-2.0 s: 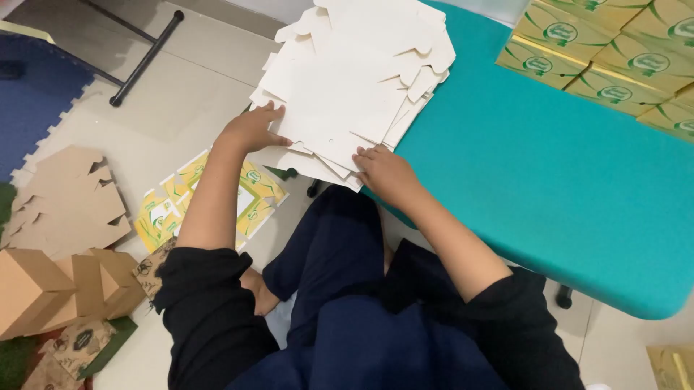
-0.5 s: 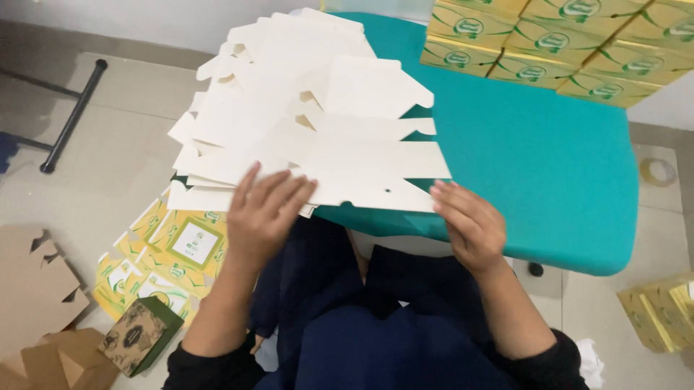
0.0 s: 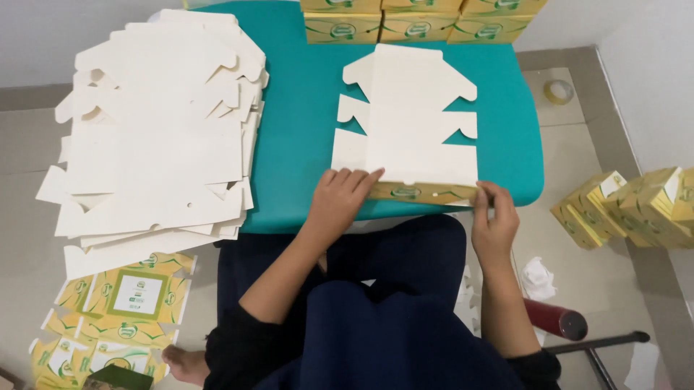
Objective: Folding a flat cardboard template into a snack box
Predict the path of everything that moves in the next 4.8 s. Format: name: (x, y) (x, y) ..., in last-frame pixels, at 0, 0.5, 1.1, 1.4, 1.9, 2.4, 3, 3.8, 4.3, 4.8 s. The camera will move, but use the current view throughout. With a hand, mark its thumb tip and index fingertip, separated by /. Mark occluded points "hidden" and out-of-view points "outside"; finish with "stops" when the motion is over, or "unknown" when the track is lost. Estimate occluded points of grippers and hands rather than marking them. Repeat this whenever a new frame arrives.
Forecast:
yellow and white cardboard snack box template: (410, 128) (412, 124) (412, 142) (415, 154) (411, 142) (411, 140) (415, 142) (418, 142) (441, 151) (418, 125)
left hand: (371, 182)/(381, 170) (396, 203)/(397, 172) (391, 219)/(394, 192) (405, 222)/(414, 210) (418, 220)/(408, 172) (397, 227)/(386, 180) (395, 226)/(389, 182) (376, 186)/(351, 155) (382, 185)/(376, 173) (354, 134)/(353, 127)
right hand: (482, 189)/(478, 182) (391, 211)/(400, 177) (425, 220)/(415, 197) (438, 228)/(426, 219) (427, 134)/(417, 124) (451, 194)/(444, 181) (445, 195)/(435, 193) (460, 198)/(448, 194) (446, 207)/(449, 187) (427, 188)/(434, 161)

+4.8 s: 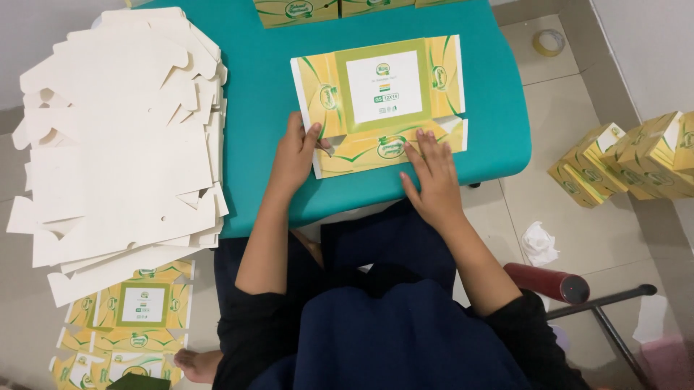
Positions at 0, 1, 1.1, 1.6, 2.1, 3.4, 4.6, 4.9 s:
yellow and white cardboard snack box template: (382, 106) (381, 113) (381, 113) (382, 109) (396, 106) (382, 115) (386, 108) (384, 108)
left hand: (315, 124)/(315, 116) (391, 217)/(375, 174) (388, 218)/(374, 174) (385, 216)/(378, 169) (383, 219)/(378, 175) (298, 161)/(284, 140) (337, 185)/(323, 149) (354, 193)/(329, 158)
right hand: (401, 171)/(403, 143) (382, 182)/(378, 168) (383, 181)/(379, 167) (456, 151)/(449, 152) (461, 98)/(464, 89) (318, 193)/(319, 157) (375, 133)/(379, 106) (369, 148)/(372, 136)

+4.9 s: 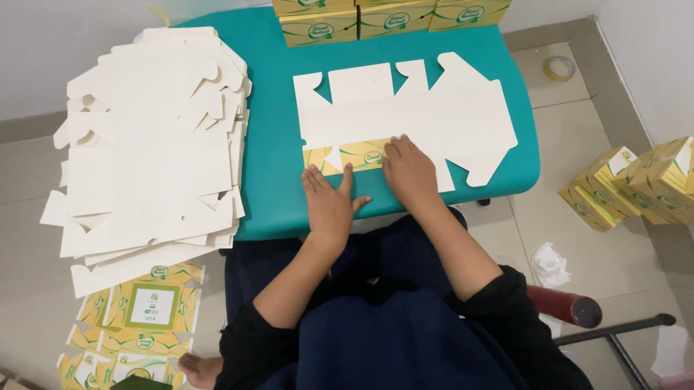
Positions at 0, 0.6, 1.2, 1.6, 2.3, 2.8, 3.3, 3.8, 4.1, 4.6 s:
yellow and white cardboard snack box template: (401, 119) (403, 115) (403, 118) (402, 117) (390, 131) stops
left hand: (370, 199)/(347, 165) (369, 198)/(343, 162) (367, 197)/(344, 164) (399, 187)/(409, 159) (409, 210)/(398, 169) (414, 209)/(403, 167) (414, 212)/(404, 167) (411, 208)/(397, 169) (416, 202)/(399, 168) (425, 203)/(420, 164)
right hand: (386, 157)/(389, 146) (392, 185)/(393, 161) (373, 179)/(389, 155) (392, 197)/(395, 167) (412, 162)/(424, 134) (409, 187)/(413, 167) (416, 202)/(422, 181) (465, 195)/(456, 164) (454, 160)/(473, 141) (452, 174)/(448, 161)

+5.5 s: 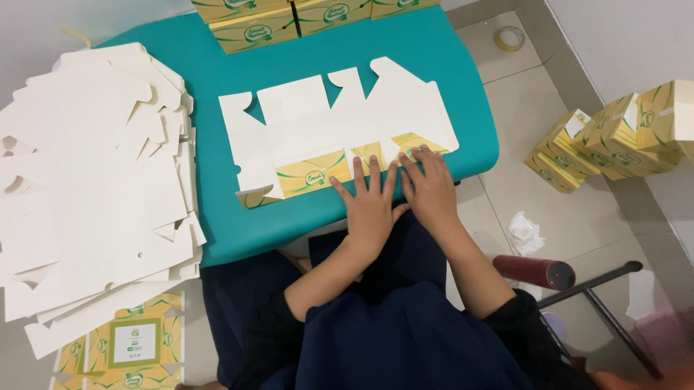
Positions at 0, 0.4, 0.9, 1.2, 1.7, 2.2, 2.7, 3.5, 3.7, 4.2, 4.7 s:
yellow and white cardboard snack box template: (338, 128) (336, 132) (334, 131) (333, 129) (335, 143) (340, 137) (371, 147) (376, 139) (376, 135) (362, 132) (367, 130)
left hand: (407, 206)/(393, 162) (407, 206)/(400, 159) (408, 210)/(400, 160) (408, 209)/(400, 160) (387, 227)/(395, 190) (390, 224)/(391, 188) (384, 235)/(370, 194) (300, 204)/(297, 159) (266, 168)/(264, 131) (310, 217)/(285, 188) (315, 216)/(299, 190)
right hand: (402, 172)/(400, 156) (426, 156)/(447, 127) (399, 147)/(420, 120) (390, 114)/(413, 88) (426, 144)/(437, 125) (445, 114)/(450, 98) (461, 170)/(467, 166) (363, 232)/(380, 230) (339, 220)/(355, 213) (311, 214)/(307, 176) (313, 212)/(312, 181)

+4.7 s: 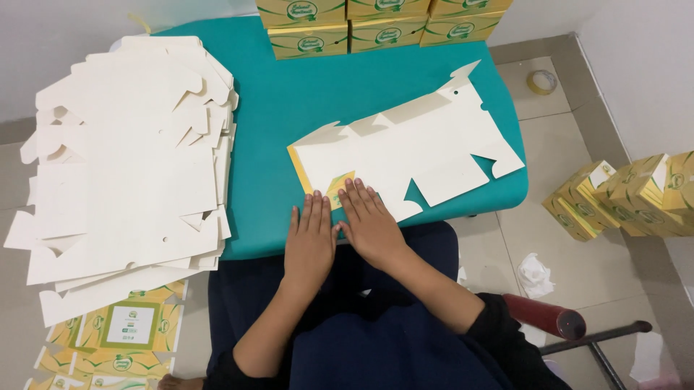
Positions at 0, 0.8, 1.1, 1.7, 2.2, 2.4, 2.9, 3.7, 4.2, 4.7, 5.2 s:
yellow and white cardboard snack box template: (403, 149) (401, 144) (401, 142) (403, 143) (399, 142) (401, 143) (401, 140) (390, 144) (391, 143) (388, 143) (383, 145)
left hand: (339, 225)/(327, 198) (347, 230)/(343, 196) (349, 227)/(344, 194) (359, 224)/(344, 195) (362, 225)/(343, 196) (363, 230)/(344, 197) (396, 265)/(387, 230) (420, 215)/(397, 177) (420, 222)/(400, 176) (419, 229)/(401, 177) (424, 230)/(402, 175)
right hand: (338, 222)/(341, 191) (356, 219)/(350, 197) (394, 235)/(379, 201) (400, 201)/(398, 170) (366, 188)/(366, 183) (387, 189)/(386, 182) (435, 202)/(424, 179) (412, 177)/(420, 167) (444, 196)/(438, 174) (487, 163)/(503, 147) (484, 157)/(489, 155)

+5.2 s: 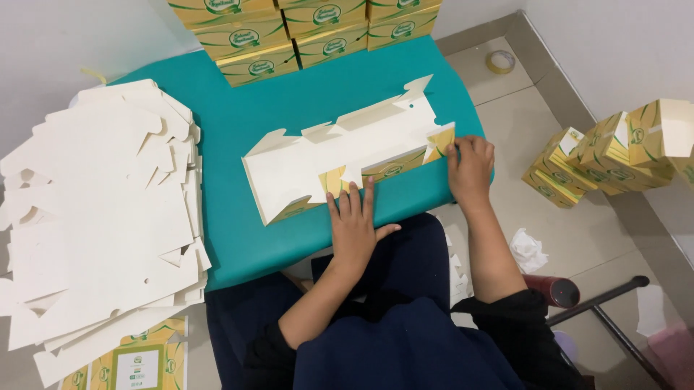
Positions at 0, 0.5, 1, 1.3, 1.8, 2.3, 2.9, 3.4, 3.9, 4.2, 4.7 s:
yellow and white cardboard snack box template: (349, 152) (346, 153) (338, 153) (336, 151) (332, 150) (335, 151) (338, 147) (348, 141) (346, 138) (352, 148) (357, 149)
left hand: (402, 228)/(370, 178) (370, 194)/(354, 161) (369, 176)/(367, 166) (371, 175)/(372, 169) (363, 180)/(366, 163) (329, 202)/(314, 184) (352, 172)/(352, 173) (372, 166)/(374, 170) (369, 168)/(377, 166) (329, 186)/(338, 185) (311, 167)/(317, 151)
right hand: (449, 148)/(454, 145) (432, 163)/(427, 153) (419, 158)/(415, 153) (408, 160)/(399, 155) (383, 172)/(386, 162) (386, 169)/(389, 162) (389, 168)/(388, 163) (388, 168)/(387, 161) (393, 168)/(385, 158) (445, 144)/(424, 136) (402, 167)/(388, 162)

